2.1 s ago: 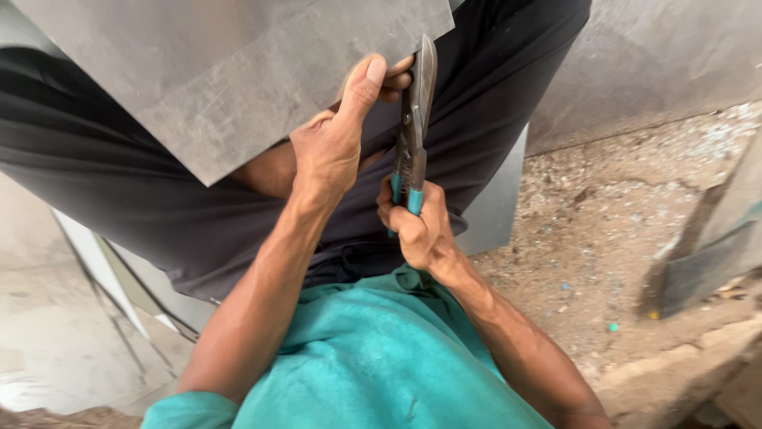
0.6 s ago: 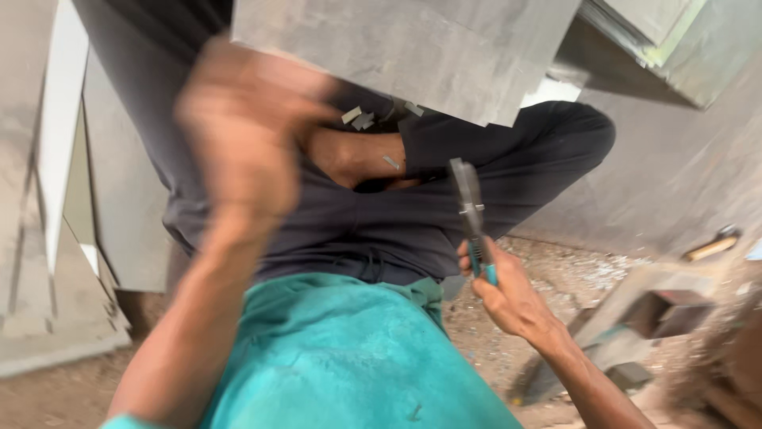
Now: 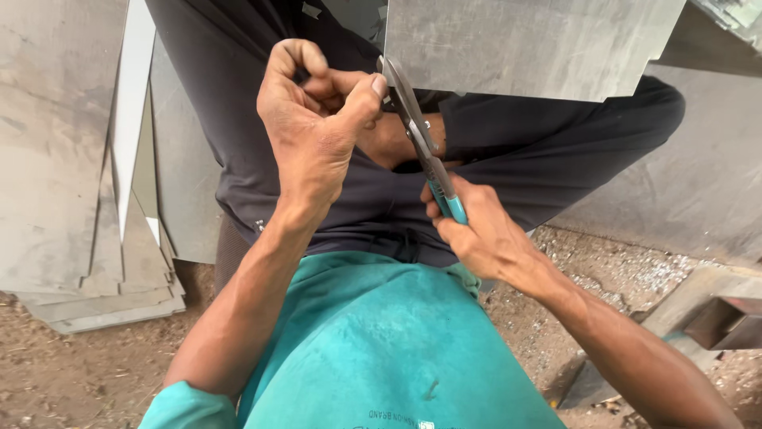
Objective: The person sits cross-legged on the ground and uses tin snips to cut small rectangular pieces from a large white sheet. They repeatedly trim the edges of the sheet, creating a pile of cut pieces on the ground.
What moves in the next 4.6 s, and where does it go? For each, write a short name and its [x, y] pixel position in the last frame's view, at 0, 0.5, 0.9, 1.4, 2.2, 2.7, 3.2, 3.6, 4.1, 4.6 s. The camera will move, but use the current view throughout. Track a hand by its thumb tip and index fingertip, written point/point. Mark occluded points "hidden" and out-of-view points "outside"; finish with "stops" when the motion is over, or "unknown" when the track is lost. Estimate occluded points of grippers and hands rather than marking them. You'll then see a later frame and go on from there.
tin snips with teal handles: [424, 145] [467, 187] [473, 186] [450, 133] [501, 178] [480, 176] [474, 146] [493, 173] [509, 166] [512, 171]
grey metal sheet: [524, 42] [612, 9] outside outside outside [528, 19] [531, 48] [481, 41] [366, 25] [369, 41]
left hand: [373, 84]/[329, 75] outside outside [366, 66]/[361, 41] outside [435, 67]/[437, 68] [425, 70]/[427, 77] [444, 11]/[412, 64] [545, 84]/[539, 71] [561, 76]/[558, 65]
right hand: [447, 224]/[430, 201] [468, 244]/[465, 240] [476, 237]/[469, 236] [486, 202]/[457, 175] [507, 231]/[500, 229] [486, 243]/[468, 212] [499, 213]/[484, 202] [505, 232]/[490, 209] [482, 232]/[472, 210] [479, 233]/[465, 221]

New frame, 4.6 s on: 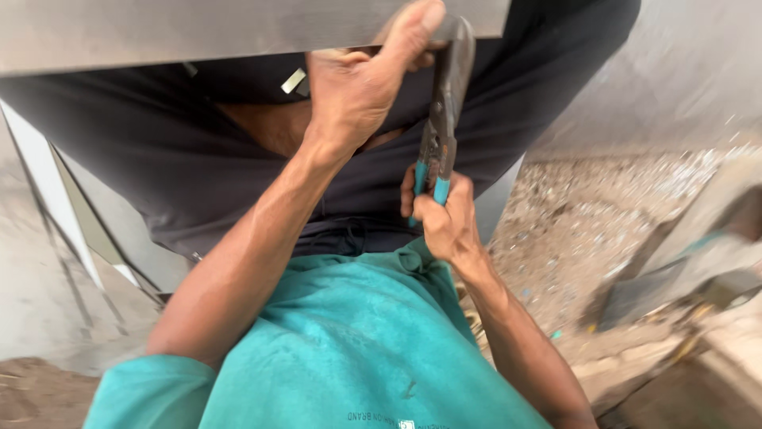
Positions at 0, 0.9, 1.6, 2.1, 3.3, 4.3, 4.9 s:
tin snips with teal handles: [442, 125] [365, 110] [453, 117] [457, 122] [397, 97] [389, 98] [306, 105]
grey metal sheet: [238, 26] [287, 5] outside outside [103, 10] outside outside
left hand: [433, 11]/outside [265, 105]/[195, 22] [396, 24]/[395, 22] [477, 44]/[467, 40] outside unknown
right hand: [421, 204]/[408, 193] [414, 181]/[396, 164] [417, 204]/[412, 181] [424, 202]/[419, 162] [396, 165]/[390, 154] [399, 158]/[397, 157] [340, 188]/[318, 162]

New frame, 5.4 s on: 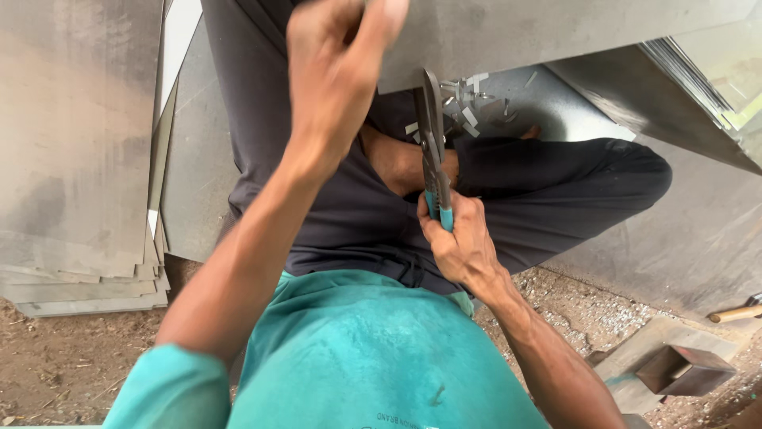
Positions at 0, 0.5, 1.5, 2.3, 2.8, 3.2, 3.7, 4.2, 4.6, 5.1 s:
tin snips with teal handles: [433, 155] [496, 208] [475, 207] [519, 209] [505, 218] [413, 173] [401, 164] [515, 245] [441, 216] [434, 193]
grey metal sheet with rust spot: [536, 33] [471, 80] [445, 48] [544, 110] [493, 109] [379, 61] [388, 61] [453, 101] [540, 149] [565, 153]
left hand: [397, 14]/[379, 43] [502, 129]/[505, 125] [511, 131]/[496, 126] [548, 160]/[543, 152] [521, 135]/[508, 137] [325, 114]/[290, 41] [343, 127]/[312, 51] [476, 178]/[477, 163] [383, 134]/[381, 119] [408, 135]/[383, 116]
right hand: [430, 221]/[426, 218] [465, 271]/[457, 227] [469, 262]/[468, 257] [479, 264]/[470, 245] [468, 278]/[455, 258] [435, 249]/[405, 207] [436, 235]/[417, 215] [505, 303]/[494, 280] [449, 292]/[432, 254] [457, 258]/[451, 255]

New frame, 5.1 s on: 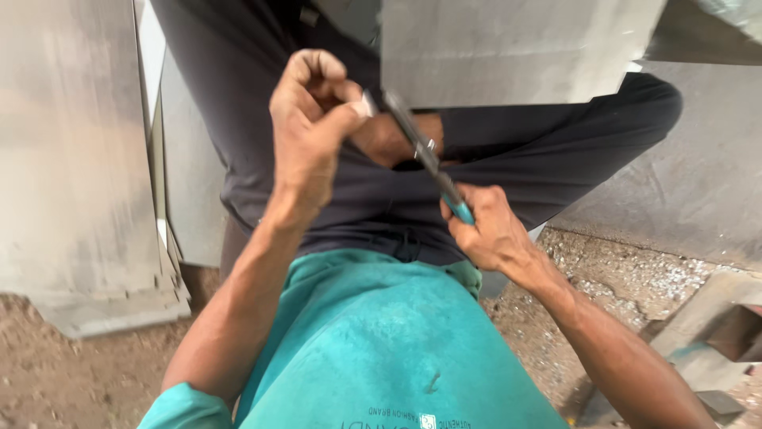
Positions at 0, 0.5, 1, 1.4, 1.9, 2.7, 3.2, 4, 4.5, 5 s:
tin snips with teal handles: [426, 157] [470, 151] [465, 171] [458, 140] [446, 103] [499, 198] [475, 148] [480, 173] [510, 167] [484, 188]
grey metal sheet with rust spot: [518, 50] outside outside outside outside [556, 2] [554, 26] [557, 41] outside [456, 30]
left hand: [373, 85]/[346, 71] [583, 214]/[619, 189] outside outside [354, 56]/[305, 53] [494, 17]/[477, 81] [429, 66]/[430, 48] outside/[427, 33] [530, 83]/[527, 76] [490, 51]/[479, 56]
right hand: [460, 220]/[454, 219] [467, 239]/[464, 237] [466, 227]/[460, 225] [477, 203]/[464, 180] [497, 157]/[474, 142] [491, 244]/[483, 243] [485, 225]/[466, 196] [497, 230]/[488, 220] [486, 226]/[476, 203] [482, 247]/[467, 232]

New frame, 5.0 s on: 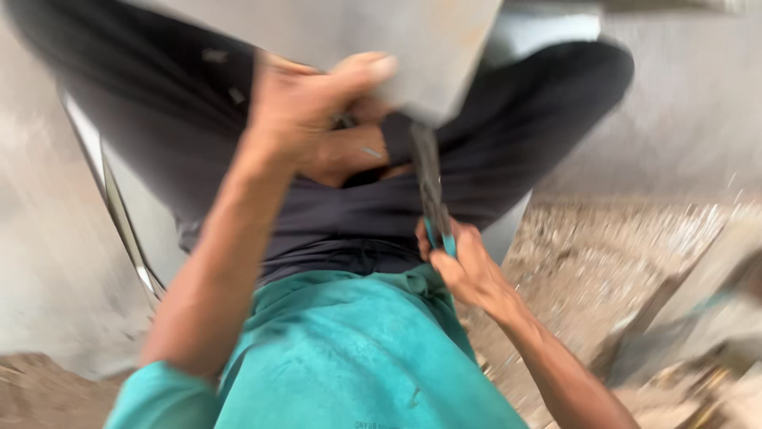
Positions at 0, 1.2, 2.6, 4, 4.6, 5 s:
tin snips with teal handles: [431, 191] [412, 174] [436, 153] [406, 143] [443, 143] [445, 145]
grey metal sheet with rust spot: [357, 42] [326, 45] outside outside outside outside
left hand: [381, 66]/[379, 69] [311, 124]/[273, 103] [423, 76]/[398, 66] outside [259, 51]/outside [295, 96]/[285, 31]
right hand: [435, 253]/[422, 237] [437, 219]/[434, 215] [461, 209]/[469, 195] [413, 205]/[400, 195] [420, 201]/[408, 187] [421, 196]/[407, 182]

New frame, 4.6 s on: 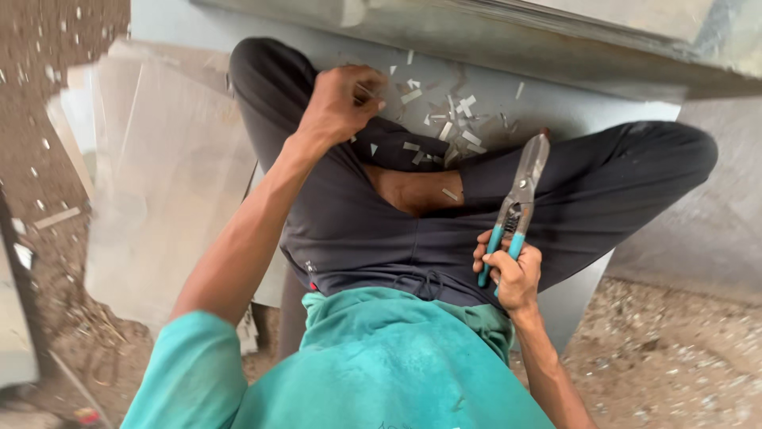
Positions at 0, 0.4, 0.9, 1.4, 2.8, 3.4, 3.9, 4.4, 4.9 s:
tin snips with teal handles: [518, 203] [520, 205] [524, 210] [523, 205] [518, 193] [471, 181] [458, 206] [442, 195] [470, 211]
plain grey metal sheet: [619, 14] [619, 14] [619, 14] [619, 14] [619, 14] [579, 33] [553, 45] [542, 76] [412, 108]
left hand: [375, 115]/[379, 80] [396, 149]/[398, 102] [433, 131]/[446, 110] [450, 124]/[467, 118] [312, 25]/outside unknown
right hand: [491, 254]/[480, 240] [493, 249]/[480, 235] [494, 249]/[481, 235] [494, 245]/[481, 232] [495, 246]/[488, 231] [467, 242]/[453, 234] [464, 277]/[445, 243] [444, 258]/[439, 242] [478, 276]/[464, 250]

